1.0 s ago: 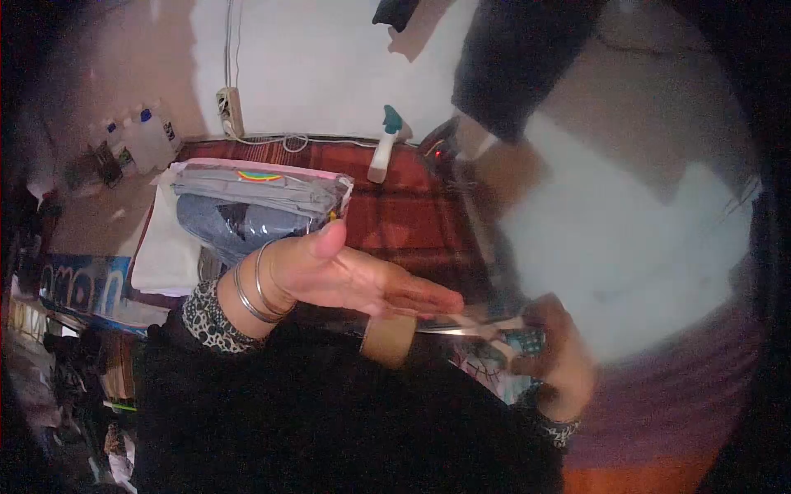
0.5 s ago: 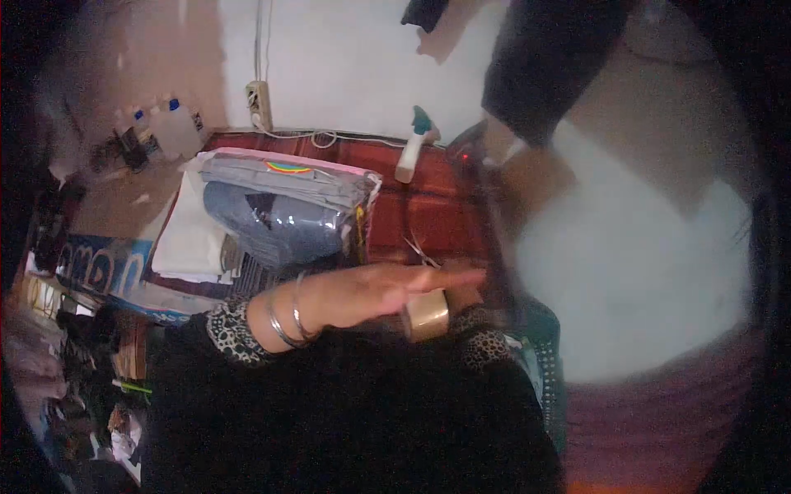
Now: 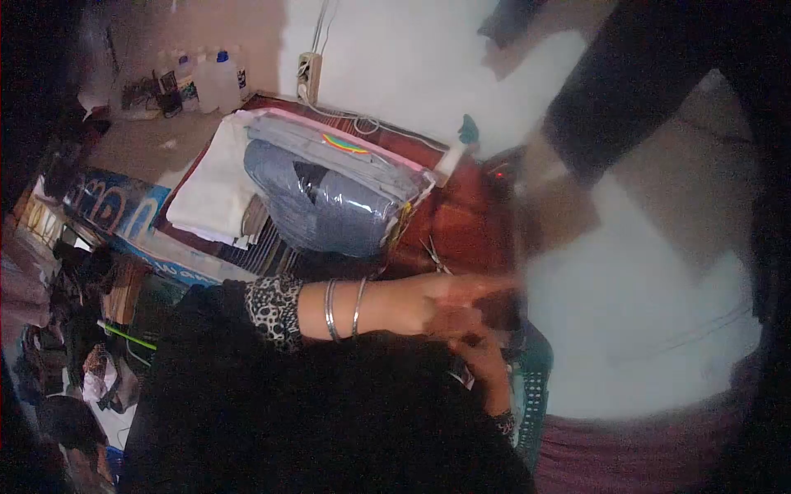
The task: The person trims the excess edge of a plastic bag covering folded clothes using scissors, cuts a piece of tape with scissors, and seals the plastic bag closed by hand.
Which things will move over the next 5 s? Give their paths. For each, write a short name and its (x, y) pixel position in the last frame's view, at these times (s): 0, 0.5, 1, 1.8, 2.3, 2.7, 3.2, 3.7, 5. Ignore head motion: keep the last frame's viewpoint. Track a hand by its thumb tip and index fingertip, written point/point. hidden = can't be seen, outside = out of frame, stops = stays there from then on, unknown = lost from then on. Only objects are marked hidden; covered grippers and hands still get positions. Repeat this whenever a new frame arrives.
roll of clear packing tape: (455, 358) (472, 346) hidden hidden hidden hidden hidden hidden hidden
clear plastic bag of folded clothes: (331, 191) (331, 191) (331, 191) (310, 173) (289, 169) (291, 173) (282, 161) (270, 148) (272, 156)
left hand: (480, 319)/(508, 292) (485, 296)/(491, 263) (448, 323)/(475, 295) (215, 271)/(268, 182) (243, 114)/(256, 90) (246, 109)/(262, 77) (248, 104)/(267, 76) (230, 80)/(255, 65) (224, 167)/(258, 123)
right hand: (450, 340)/(448, 329) (477, 371)/(475, 356) (480, 294)/(494, 288) (301, 227)/(310, 221) (238, 164)/(247, 119) (224, 175)/(229, 128) (214, 169)/(224, 124) (214, 165)/(238, 128) (263, 135)/(281, 141)

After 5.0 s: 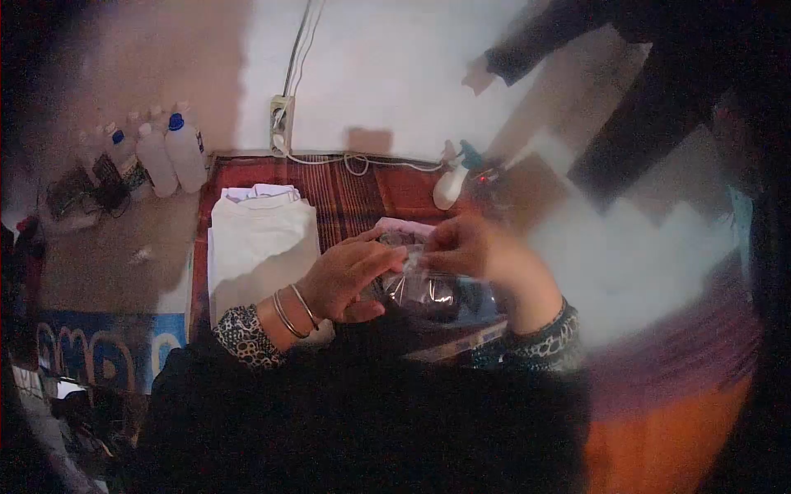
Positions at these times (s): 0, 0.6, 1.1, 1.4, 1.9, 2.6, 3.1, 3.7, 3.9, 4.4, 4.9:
clear plastic bag of folded clothes: (435, 282) (432, 281) (431, 281) (423, 283) (447, 296) (465, 308) (460, 302) (455, 298) stops
left hand: (386, 312)/(407, 251) (386, 324)/(408, 258) (384, 326)/(407, 262) (376, 334)/(400, 265) (381, 406)/(439, 306) (447, 423)/(488, 329) (433, 348)/(453, 309) (428, 339)/(449, 304) (427, 335)/(446, 303) (425, 338)/(443, 306) (439, 338)/(461, 300)
right hand: (425, 265)/(431, 261) (416, 271)/(429, 257) (427, 245)/(443, 219) (432, 251)/(446, 213) (468, 360)/(473, 304) (481, 368)/(484, 365) (513, 306)/(497, 291) (500, 300)/(481, 291) (501, 284)/(472, 269) (504, 292)/(467, 294) (506, 292)/(478, 298)

